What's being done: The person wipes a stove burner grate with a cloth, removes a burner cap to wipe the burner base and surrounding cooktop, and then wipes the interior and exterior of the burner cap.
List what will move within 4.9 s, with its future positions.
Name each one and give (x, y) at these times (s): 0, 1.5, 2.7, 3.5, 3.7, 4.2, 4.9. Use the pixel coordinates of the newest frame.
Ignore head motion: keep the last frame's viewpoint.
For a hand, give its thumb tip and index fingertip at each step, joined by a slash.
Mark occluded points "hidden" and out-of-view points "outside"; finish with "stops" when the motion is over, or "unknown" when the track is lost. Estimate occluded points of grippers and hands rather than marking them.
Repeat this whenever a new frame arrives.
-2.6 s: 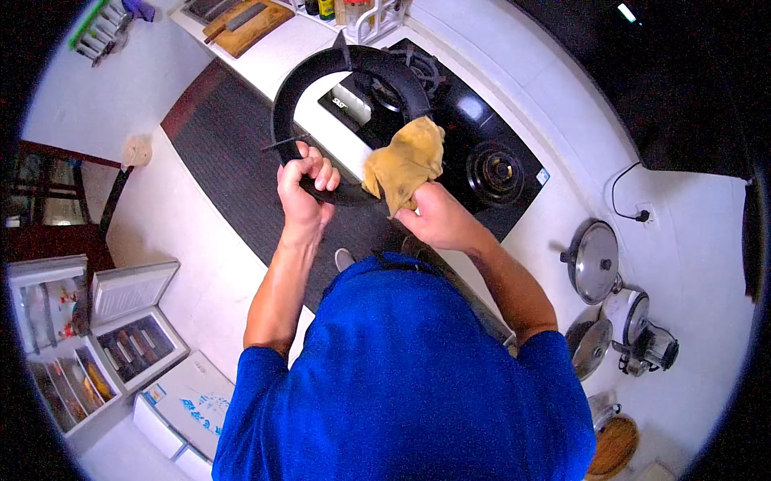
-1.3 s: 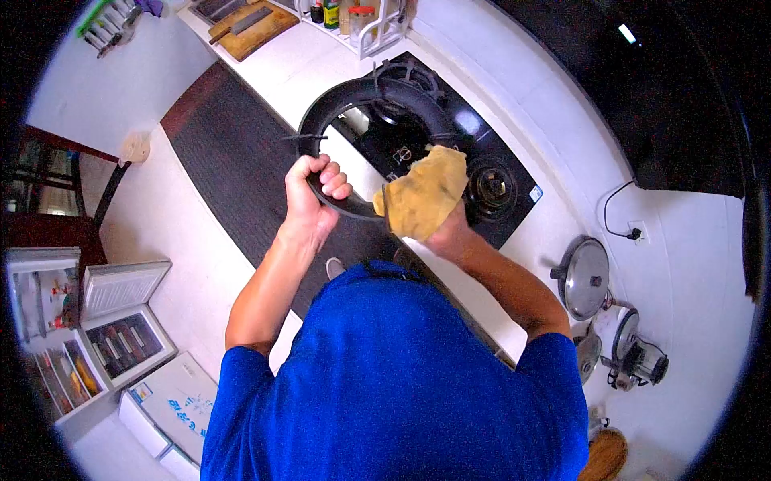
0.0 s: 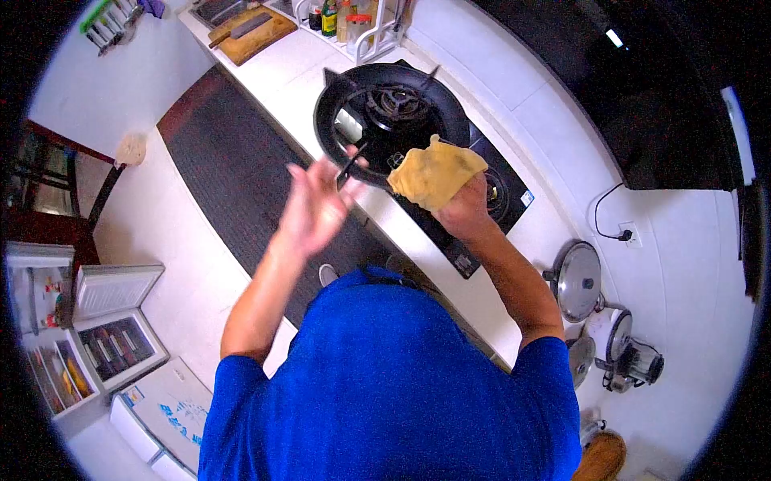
black ring-shaped burner grate: (390, 127) (373, 164) (351, 148) (312, 144) (318, 142) (335, 125) (338, 122)
yellow cleaning cloth: (435, 172) (461, 182) (459, 233) (416, 227) (427, 218) (389, 199) (359, 221)
left hand: (287, 166)/(345, 149) (313, 178)/(317, 171) (312, 178)/(309, 170) (301, 185)/(292, 186) (307, 183)/(297, 182) (338, 189)/(320, 180) (315, 178)/(302, 173)
right hand: (410, 192)/(407, 170) (433, 211)/(428, 182) (420, 251)/(409, 224) (432, 229)/(421, 205) (431, 231)/(427, 215) (387, 224)/(390, 221) (353, 236)/(350, 226)

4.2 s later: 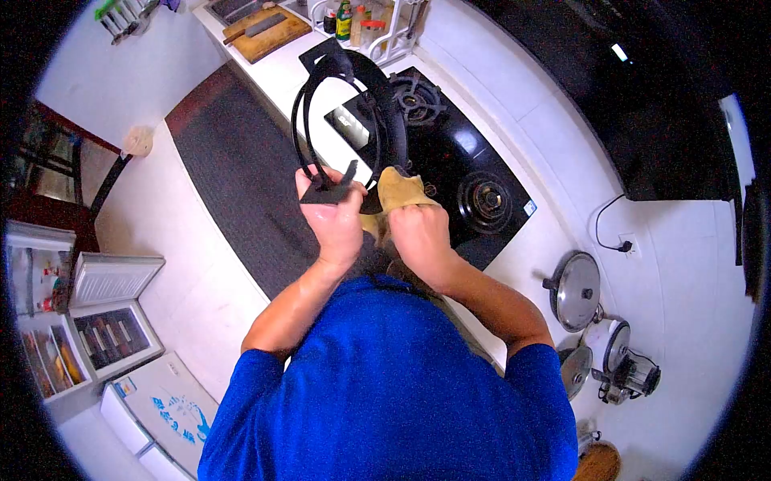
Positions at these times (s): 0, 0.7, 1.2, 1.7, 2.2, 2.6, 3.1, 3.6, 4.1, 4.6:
black ring-shaped burner grate: (351, 123) (354, 120) (367, 142) (380, 161) (405, 181) (406, 170) (398, 182) (410, 151) (391, 160) (392, 158)
yellow cleaning cloth: (398, 198) (368, 217) (423, 188) (425, 217) (439, 205) (437, 171) (458, 140) (416, 206) (431, 161) (430, 170)
left hand: (350, 184)/(333, 174) (329, 171)/(317, 165) (313, 166)/(315, 163) (319, 176)/(325, 171) (347, 162)/(372, 178) (399, 214)/(405, 178) (391, 209)/(403, 200) (396, 200)/(401, 195) (396, 207)/(405, 189) (394, 219)/(403, 202)
right hand: (395, 223)/(397, 221) (362, 231)/(360, 221) (406, 211)/(401, 186) (407, 251)/(398, 227) (441, 217)/(434, 196) (453, 168)/(462, 160) (490, 123)/(485, 109) (412, 189)/(419, 176) (420, 172)/(437, 163) (438, 146)/(444, 140)

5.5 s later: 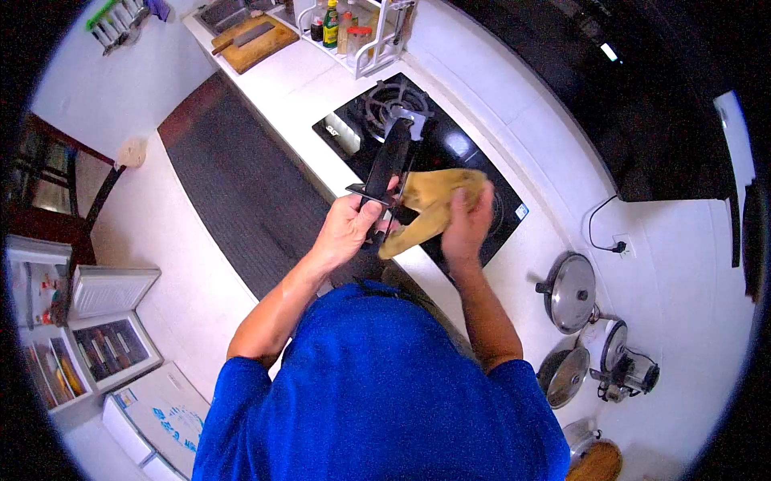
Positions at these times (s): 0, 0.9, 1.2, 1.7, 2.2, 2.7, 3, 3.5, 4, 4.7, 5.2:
black ring-shaped burner grate: (388, 178) (394, 195) (390, 226) (390, 208) (359, 190) (369, 204) (389, 203) (391, 215) (392, 224) (358, 218) (375, 221)
yellow cleaning cloth: (431, 202) (428, 181) (421, 184) (436, 187) (491, 185) (415, 213) (441, 164) (419, 179) (446, 196) (481, 195) (423, 230)
left hand: (379, 198)/(395, 182) (360, 183)/(387, 206) (389, 199)/(391, 240) (347, 192)/(370, 225) (300, 235)/(335, 227) (293, 221)/(338, 235) (321, 204)/(335, 183) (366, 194)/(376, 224) (381, 217)/(374, 234) (299, 254)/(314, 258) (269, 225)/(323, 240)
right hand: (458, 187)/(463, 175) (435, 186)/(450, 161) (413, 244)/(408, 229) (440, 202)/(457, 181) (523, 175)/(500, 157) (418, 194)/(429, 176) (429, 196)/(430, 183) (412, 224)/(408, 208) (407, 255)/(406, 241) (521, 186)/(505, 174) (434, 213)/(440, 198)

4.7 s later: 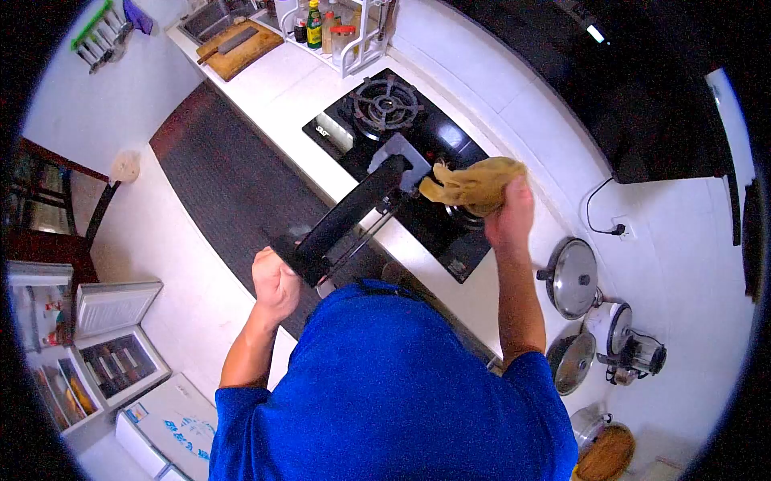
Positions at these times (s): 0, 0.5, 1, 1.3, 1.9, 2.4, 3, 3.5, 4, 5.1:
black ring-shaped burner grate: (351, 216) (368, 218) (365, 221) (383, 225) (386, 222) (371, 222) (344, 213) (350, 209) (353, 215) (328, 201)
yellow cleaning cloth: (475, 185) (418, 224) (399, 185) (418, 196) (436, 208) (466, 203) (446, 213) (408, 193) (411, 190) (412, 200)
left hand: (294, 257)/(310, 260) (263, 230)/(318, 242) (347, 207)/(355, 230) (349, 218)/(360, 237) (339, 231)/(349, 249) (304, 226)/(322, 247) (253, 211)/(283, 225) (257, 210)/(278, 219) (261, 212)/(292, 228) (287, 136)/(288, 162)
right hand: (515, 174)/(498, 162) (428, 206)/(433, 191) (390, 226)/(383, 213) (413, 222)/(413, 214) (433, 215)/(437, 205) (479, 180)/(475, 170) (458, 172)/(444, 165) (418, 203)/(403, 177) (419, 206)/(410, 188) (395, 174)/(382, 157)

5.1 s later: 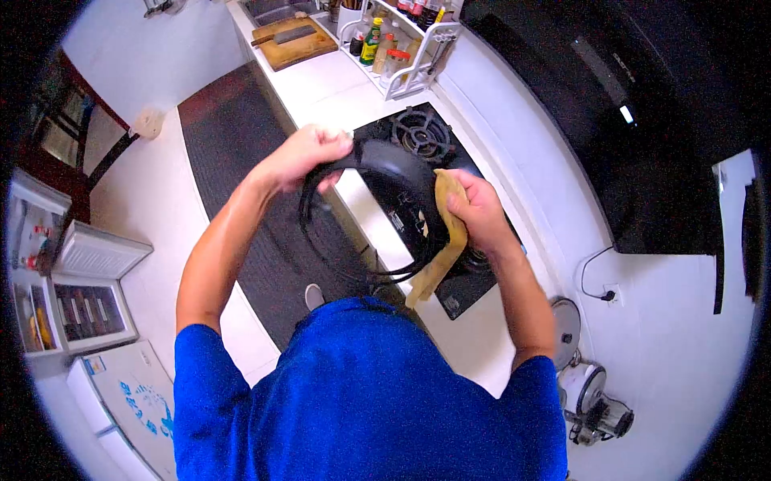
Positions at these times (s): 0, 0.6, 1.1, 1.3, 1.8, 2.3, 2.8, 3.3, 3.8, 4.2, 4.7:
black ring-shaped burner grate: (372, 210) (421, 156) (407, 166) (406, 168) (386, 189) (395, 196) (380, 196) (402, 225) (406, 226) (396, 220) (443, 180)
yellow cleaning cloth: (446, 228) (445, 209) (438, 216) (452, 213) (444, 209) (443, 233) (492, 216) (458, 229) (453, 224) (446, 242) (458, 224)
left hand: (352, 141)/(343, 165) (350, 189)/(380, 196) (381, 204)/(392, 197) (370, 205)/(375, 201) (345, 215)/(339, 208) (356, 227)/(352, 223) (329, 219)/(331, 204) (350, 243)/(344, 221) (355, 223)/(352, 208) (344, 205)/(343, 194) (404, 191)/(422, 192)
right hand: (438, 202)/(428, 184) (469, 188)/(466, 177) (442, 210)/(458, 187) (460, 203)/(464, 192) (450, 190)/(446, 184) (455, 218)/(454, 214) (516, 205)/(507, 187) (456, 205)/(450, 199) (455, 222)/(452, 196) (444, 249)/(438, 218) (450, 226)/(460, 218)

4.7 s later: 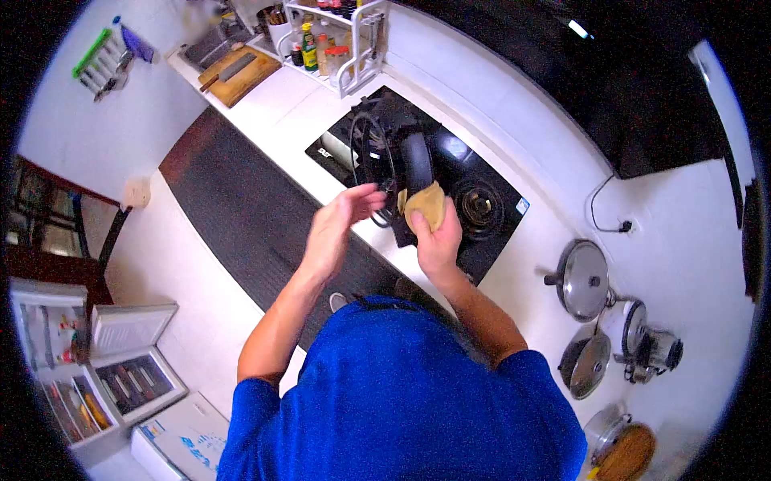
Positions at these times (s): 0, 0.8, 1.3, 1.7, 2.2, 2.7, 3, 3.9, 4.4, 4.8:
black ring-shaped burner grate: (393, 166) (349, 201) (340, 200) (355, 204) (353, 213) (355, 203) (351, 192) (369, 223) (369, 207) (388, 204)
yellow cleaning cloth: (423, 206) (447, 204) (387, 202) (401, 183) (404, 199) (401, 190) (396, 205) (394, 197) (420, 203) (437, 273)
left hand: (345, 194)/(373, 186) (389, 205)/(399, 213) (391, 253)/(388, 259) (398, 267)/(394, 253) (392, 276)/(387, 261) (404, 248)/(400, 229) (394, 237)/(391, 215) (401, 294)/(398, 278) (382, 273)/(375, 260) (325, 185)/(353, 208)
right hand: (414, 210)/(424, 198) (485, 189)/(465, 175) (395, 212)/(387, 180) (393, 169)/(395, 156) (399, 170)/(402, 158) (396, 184)/(412, 180) (396, 215)/(412, 201) (411, 198)/(414, 174) (416, 204)/(424, 179) (443, 246)/(427, 265)

